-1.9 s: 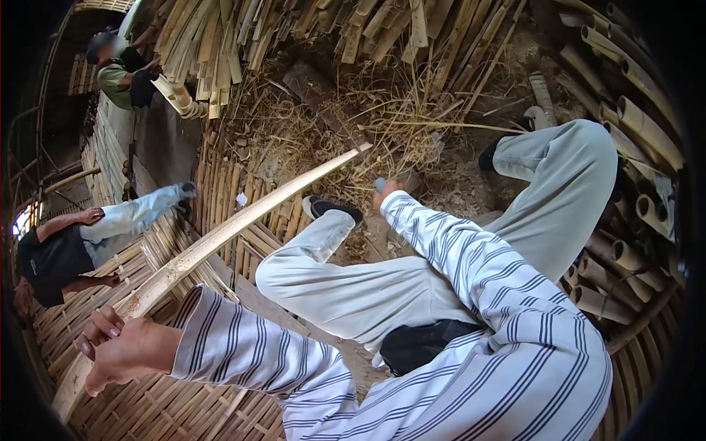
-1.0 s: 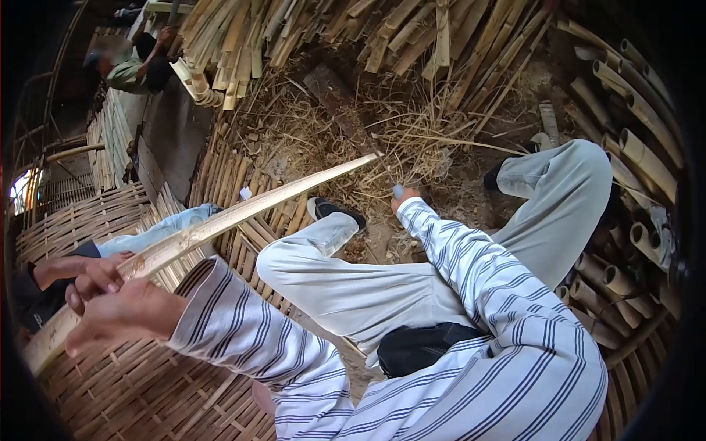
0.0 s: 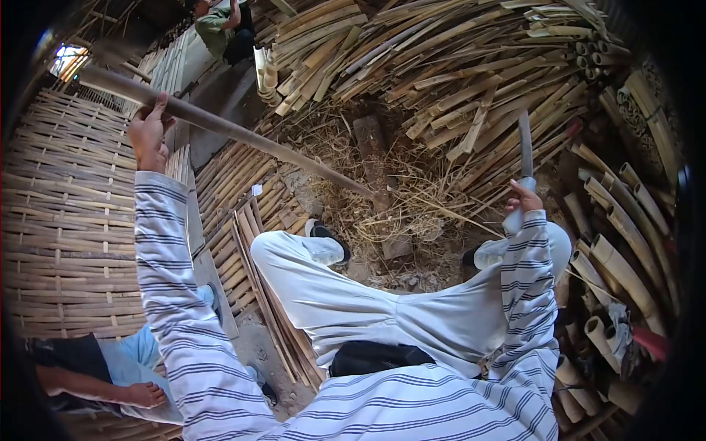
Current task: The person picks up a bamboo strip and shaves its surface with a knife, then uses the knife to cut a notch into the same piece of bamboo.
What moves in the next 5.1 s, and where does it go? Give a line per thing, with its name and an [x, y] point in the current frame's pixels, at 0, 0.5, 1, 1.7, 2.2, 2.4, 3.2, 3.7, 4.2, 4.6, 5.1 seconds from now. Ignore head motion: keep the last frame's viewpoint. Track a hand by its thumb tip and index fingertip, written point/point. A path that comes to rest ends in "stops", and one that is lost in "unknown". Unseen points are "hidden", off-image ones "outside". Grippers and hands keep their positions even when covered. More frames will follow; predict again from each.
knife with pale blue handle: [526, 168] [522, 181] [512, 178] [494, 180] [488, 177] [483, 163] [547, 139] [557, 137] [551, 139] stops
thin shaved bamboo strip: [248, 138] [203, 184] [241, 255] [263, 304] [246, 289] [214, 235] [461, 151] [510, 146] [514, 148] [519, 143] [522, 148]
left hand: [163, 96]/[161, 101] [108, 224]/[112, 225] [247, 345]/[250, 340] [279, 365]/[281, 357] [260, 363]/[267, 361] [226, 341]/[229, 338] [294, 183]/[301, 184] [525, 139]/[529, 126] [530, 131]/[528, 131] [517, 128]/[517, 126] [547, 125]/[544, 122]
right hand: [511, 179]/[514, 187] [518, 186]/[524, 197] [518, 182]/[523, 192] [502, 179]/[509, 190] [495, 178]/[500, 189] [485, 174]/[488, 183] [518, 143]/[520, 143] [522, 147]/[519, 139] [523, 148]/[520, 140] [520, 148]/[527, 148] [524, 149]/[528, 148]

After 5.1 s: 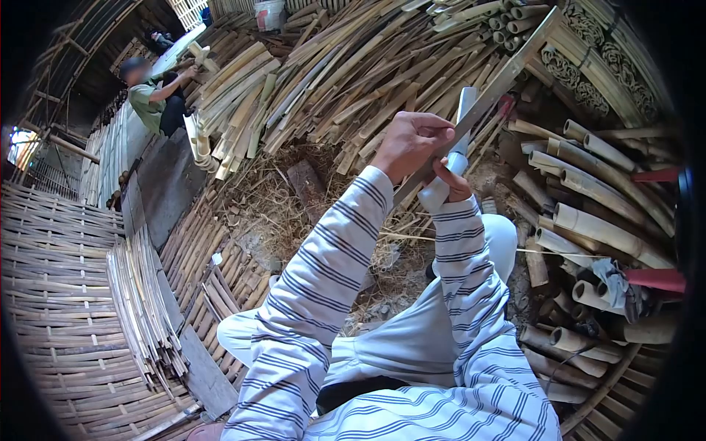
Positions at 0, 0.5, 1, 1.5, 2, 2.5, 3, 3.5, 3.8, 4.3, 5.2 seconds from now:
knife with pale blue handle: [461, 141] [455, 145] [448, 145] [445, 148] [455, 152] [515, 155] [525, 164] [521, 166] [512, 164] [490, 170] [454, 176]
thin shaved bamboo strip: [432, 165] [433, 159] [432, 156] [432, 152] [434, 166] [459, 182] [456, 187] [408, 214] [373, 207] [146, 285] [236, 363]
left hand: [451, 133]/[449, 129] [442, 131]/[440, 128] [439, 124]/[441, 122] [435, 125]/[435, 124] [387, 116]/[394, 120] [299, 200]/[303, 199] [279, 236]/[243, 225] [334, 242]/[333, 229] [302, 257]/[299, 241] [160, 330]/[147, 326] [285, 407]/[275, 407]
right hand: [437, 163]/[442, 160] [436, 166]/[439, 162] [432, 169]/[434, 165] [429, 171]/[431, 168] [445, 161]/[436, 162] [510, 152]/[497, 149] [530, 158]/[524, 151] [526, 156]/[519, 152] [514, 155]/[507, 153] [491, 151]/[487, 152] [466, 148]/[464, 151]

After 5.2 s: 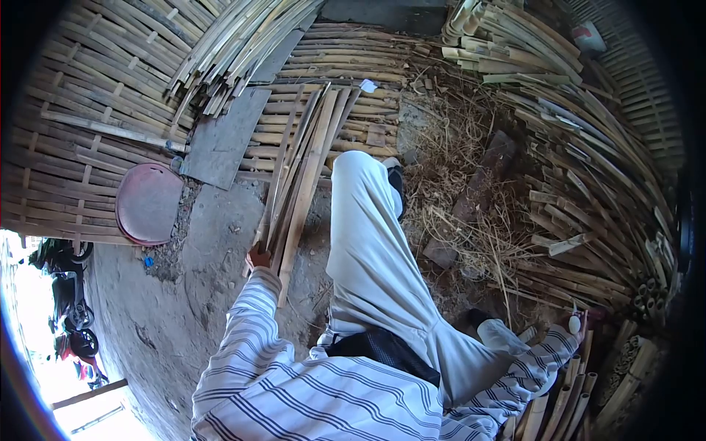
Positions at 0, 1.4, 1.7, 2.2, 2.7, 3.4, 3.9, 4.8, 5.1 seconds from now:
knife with pale blue handle: [575, 320] [609, 346] [608, 361] [601, 353] [585, 329] [587, 336] [589, 333] [597, 324] [596, 318]
wide bamboo strip with node: hidden hidden hidden hidden [602, 248] [602, 248] [603, 248] [588, 266] [567, 269]
left hand: [267, 252]/[259, 241] [250, 248]/[249, 247] [279, 145]/[277, 157] [600, 205]/[589, 213] [568, 236]/[560, 234] [570, 230]/[577, 207] [555, 228]/[563, 214] [516, 237]/[521, 232] [482, 256]/[480, 244]
right hand: [595, 324]/[593, 323] [613, 329]/[610, 329] [620, 331]/[617, 337] [608, 332]/[603, 332] [596, 320]/[593, 322] [596, 331]/[594, 331] [599, 327]/[597, 328] [606, 319]/[604, 323] [605, 314]/[604, 314]

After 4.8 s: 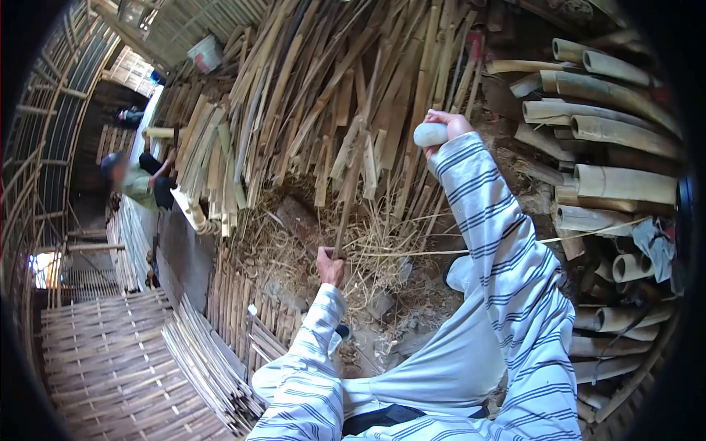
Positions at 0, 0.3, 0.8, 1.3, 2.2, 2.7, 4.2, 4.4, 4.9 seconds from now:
knife with pale blue handle: [436, 132] [426, 133] [402, 212] [377, 249] [363, 246] [365, 244] [363, 200] [347, 189] [339, 199]
wide bamboo strip with node: [356, 160] [353, 212] [314, 274] [306, 291] [311, 277] [319, 270] [158, 377] [170, 404] [189, 410]
left hand: [338, 258]/[334, 252] [350, 307]/[340, 304] [332, 332]/[327, 326] [336, 342]/[327, 330] [314, 352]/[287, 328] [350, 344]/[307, 318] [89, 417]/[89, 404] [107, 408]/[112, 400] [119, 403]/[133, 404]
right hand: [427, 109]/[432, 113] [418, 114]/[420, 116] [385, 191]/[386, 198] [358, 233]/[366, 238] [345, 232]/[349, 242] [346, 231]/[352, 237] [336, 228]/[343, 233] [342, 224]/[356, 216] [333, 237]/[351, 234]

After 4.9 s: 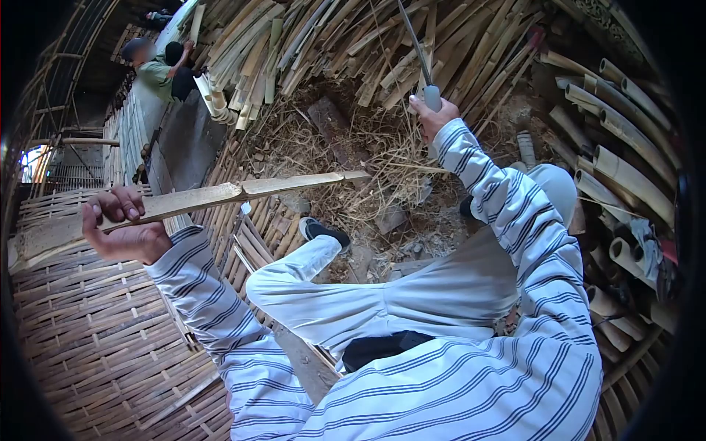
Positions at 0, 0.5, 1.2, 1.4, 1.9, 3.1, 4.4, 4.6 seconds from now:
knife with pale blue handle: [425, 71] [411, 186] [396, 167] [400, 164] [396, 147] [346, 187] [333, 185] [342, 189]
wide bamboo strip with node: [215, 194] [194, 223] [198, 245] [198, 257] [197, 259] [192, 196] [185, 199] [183, 200]
left hand: [84, 205]/[104, 215] [90, 270]/[108, 274] [116, 305]/[127, 303] [117, 316]/[128, 314] [116, 316]/[128, 312] [106, 206]/[122, 217] stops
right hand: [410, 99]/[420, 108] [408, 201]/[427, 191] [403, 180]/[420, 171] [404, 170]/[426, 170] [401, 154]/[424, 162] [366, 221]/[372, 217] [345, 221]/[361, 218] [352, 219]/[368, 217]

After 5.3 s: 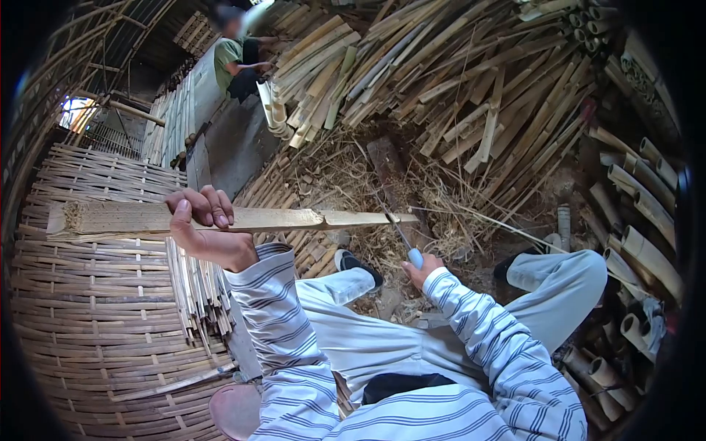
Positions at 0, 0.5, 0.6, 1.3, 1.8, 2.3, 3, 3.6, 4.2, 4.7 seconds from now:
knife with pale blue handle: [402, 235] [403, 235] [402, 236] [400, 238] [400, 238] [401, 235] [449, 208] [499, 226] [460, 202] [439, 230]
wide bamboo strip with node: [267, 219] [258, 219] [257, 222] [251, 231] [249, 231] [246, 234] [272, 220] [269, 201] [282, 203] [278, 207]
left hand: [182, 201]/[193, 217] [182, 196]/[193, 216] [181, 199]/[192, 218] [177, 211]/[189, 228] [178, 210]/[189, 228] [179, 211]/[191, 230] [187, 194]/[199, 213] [186, 169]/[198, 189] [189, 171]/[200, 188] [187, 179]/[199, 198]
right hand: [403, 265]/[418, 263] [404, 265]/[418, 264] [404, 265]/[418, 264] [404, 267]/[419, 264] [409, 271]/[421, 263] [410, 267]/[421, 262] [444, 223]/[446, 232] [497, 231]/[502, 239] [461, 241]/[475, 229] [446, 250]/[452, 258]

